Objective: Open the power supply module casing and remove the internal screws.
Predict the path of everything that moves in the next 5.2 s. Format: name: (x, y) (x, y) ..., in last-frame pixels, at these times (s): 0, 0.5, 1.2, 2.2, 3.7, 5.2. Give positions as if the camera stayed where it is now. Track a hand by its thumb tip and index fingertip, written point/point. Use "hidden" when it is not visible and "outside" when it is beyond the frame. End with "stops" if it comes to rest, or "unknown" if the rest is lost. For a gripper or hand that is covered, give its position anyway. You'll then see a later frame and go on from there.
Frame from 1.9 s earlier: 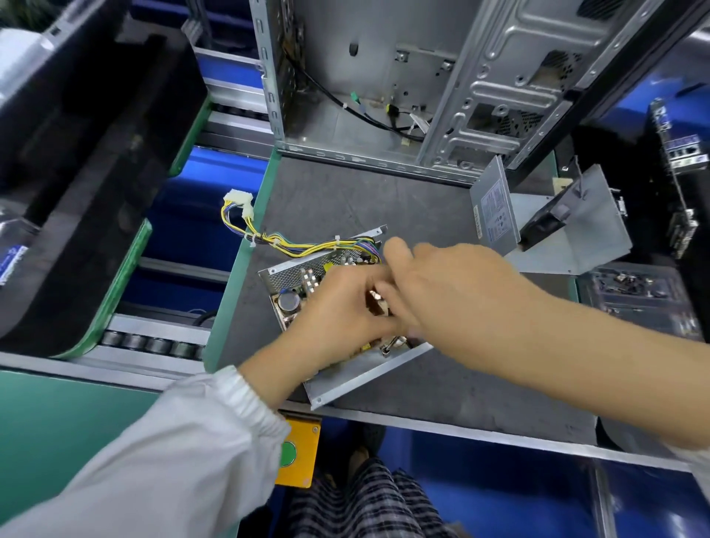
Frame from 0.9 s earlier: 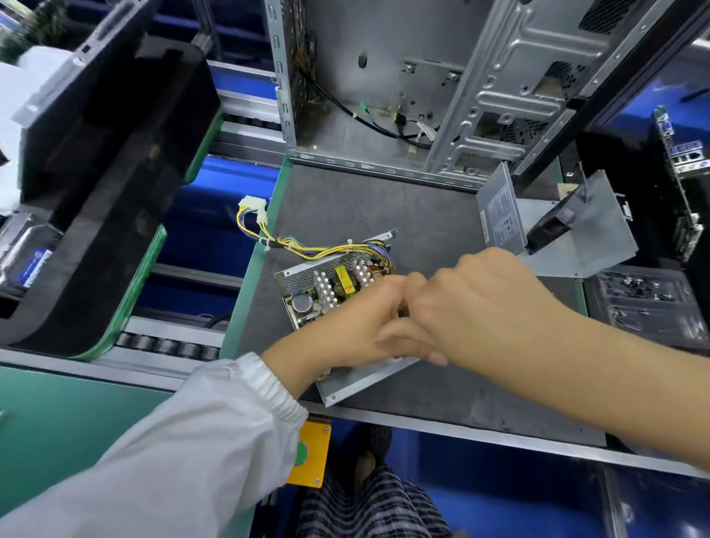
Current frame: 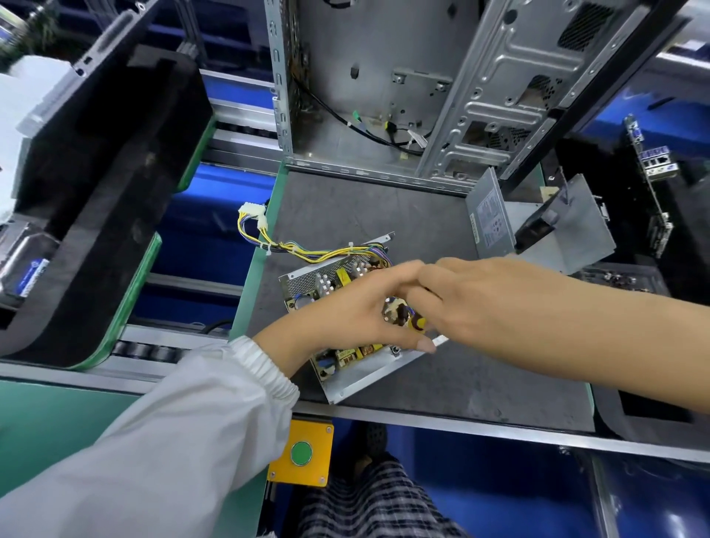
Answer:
open power supply unit with circuit board and wires: (357, 324) (362, 323) (383, 312) (372, 320) (407, 273) (396, 289)
yellow and black screwdriver: (419, 322) (430, 323) hidden hidden (496, 165) (455, 224)
left hand: (430, 338)/(433, 299) (436, 343)/(438, 302) (447, 336)/(455, 312) (406, 273)/(398, 250) (406, 190)/(409, 180) (391, 246)/(391, 239)
right hand: (438, 293)/(412, 297) (447, 303)/(417, 290) (407, 301)/(439, 299) (443, 304)/(459, 299) (501, 171)/(489, 169) (451, 216)/(456, 229)

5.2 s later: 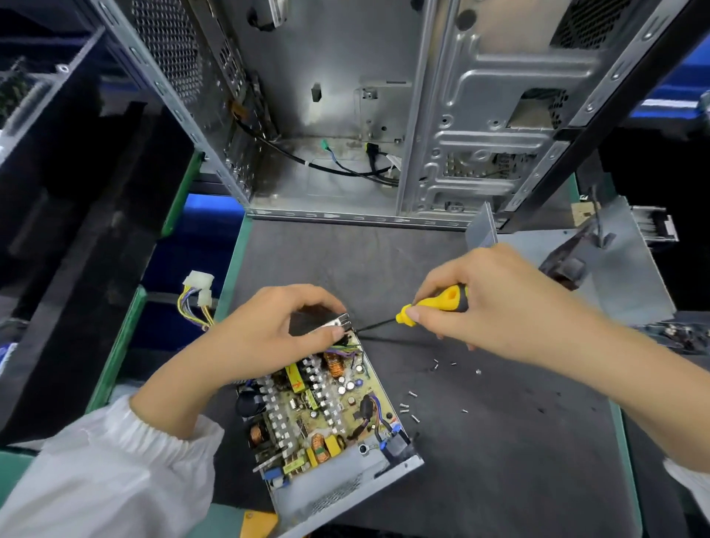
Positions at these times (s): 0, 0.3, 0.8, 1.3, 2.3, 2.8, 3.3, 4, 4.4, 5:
yellow and black screwdriver: (414, 313) (402, 313) (388, 315) (375, 313) hidden hidden (406, 270) (449, 235) (445, 242) (427, 261)
small dark screw: hidden hidden hidden hidden hidden hidden hidden (369, 272) (359, 277) (345, 283)
left hand: (343, 331)/(349, 315) (330, 346)/(344, 337) (330, 344)/(347, 335) (329, 346)/(348, 339) (351, 340)/(346, 313) (350, 333)/(355, 307) (347, 332)/(368, 277) (376, 288)/(376, 279) (359, 291)/(360, 280) (370, 300)/(353, 292)
right hand: (405, 306)/(418, 315) (391, 307)/(408, 315) (375, 309)/(397, 312) (361, 305)/(387, 307) unknown

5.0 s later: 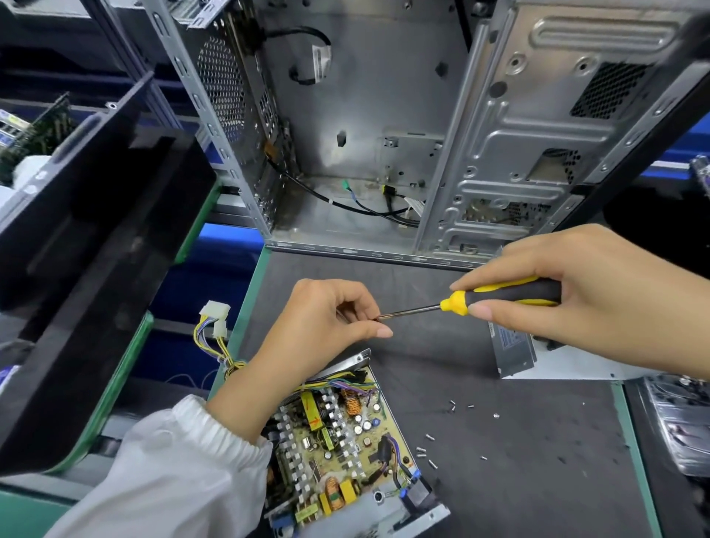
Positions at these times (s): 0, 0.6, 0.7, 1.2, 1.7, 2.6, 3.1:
yellow and black screwdriver: (465, 301) (441, 304) (435, 306) (429, 293) (407, 342) (388, 349) (385, 349)
small dark screw: (375, 318) (376, 324) (377, 325) (378, 331) (370, 373) hidden hidden
left hand: (394, 336)/(378, 328) (394, 328)/(375, 322) (396, 331)/(373, 323) (389, 338)/(379, 309) (363, 308)/(358, 327) stops
right hand: (473, 317)/(440, 310) (440, 306)/(440, 292) (444, 312)/(439, 287) (426, 301)/(429, 292) (400, 343)/(408, 330) (375, 341)/(388, 331) (371, 342)/(384, 331)

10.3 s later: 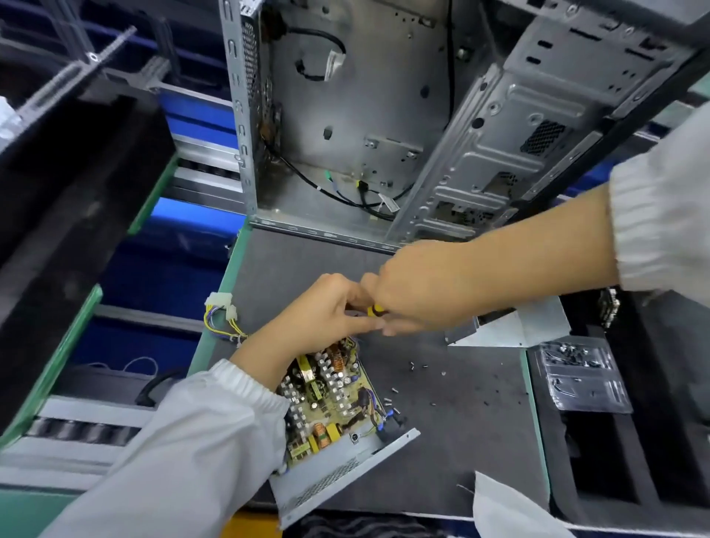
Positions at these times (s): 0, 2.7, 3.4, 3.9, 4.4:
open power supply unit with circuit board and wires: (331, 416) (342, 405) stops
yellow and black screwdriver: (377, 310) (383, 317) (455, 300) (468, 288) (417, 269)
small dark screw: hidden hidden (401, 319) (378, 291) (376, 297)
left hand: (386, 326)/(394, 324) (357, 327)/(332, 343) (364, 327)/(372, 297) (385, 301)/(380, 300) (378, 303)/(374, 301)
right hand: (404, 316)/(420, 303) (374, 322)/(387, 318) (460, 302)/(438, 305) (483, 277)/(461, 285) (391, 290)/(400, 293)

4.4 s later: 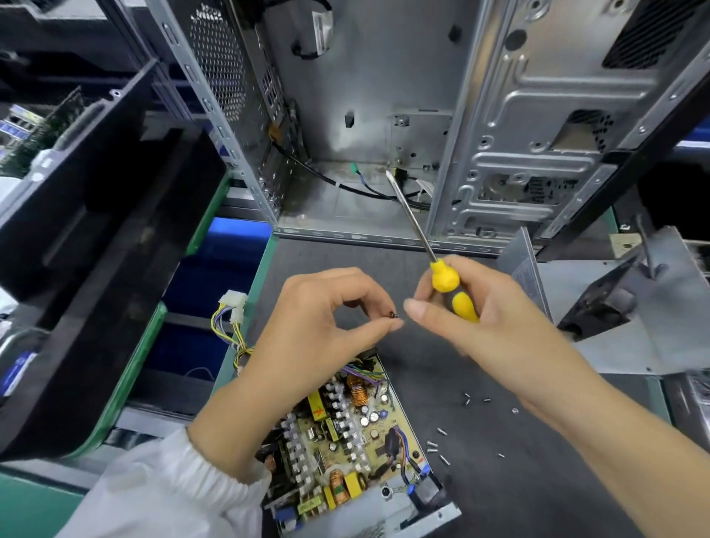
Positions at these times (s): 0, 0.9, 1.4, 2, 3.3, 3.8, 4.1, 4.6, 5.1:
yellow and black screwdriver: (444, 274) (414, 319) (391, 329) (393, 334) (390, 324) (381, 327) (380, 329) (380, 331) (394, 322)
left hand: (397, 322)/(389, 320) (376, 345)/(344, 374) (354, 371)/(355, 364) (345, 373)/(353, 355) (352, 367)/(350, 360) (354, 367)/(350, 362) (358, 362)/(351, 360) stops
right hand: (407, 306)/(420, 310) (406, 355)/(404, 355) (376, 358)/(380, 358) (374, 362)/(381, 363) (373, 363)/(393, 353) (374, 354)/(387, 354) (373, 354)/(386, 359) (374, 355)/(387, 365) (383, 352)/(392, 362)

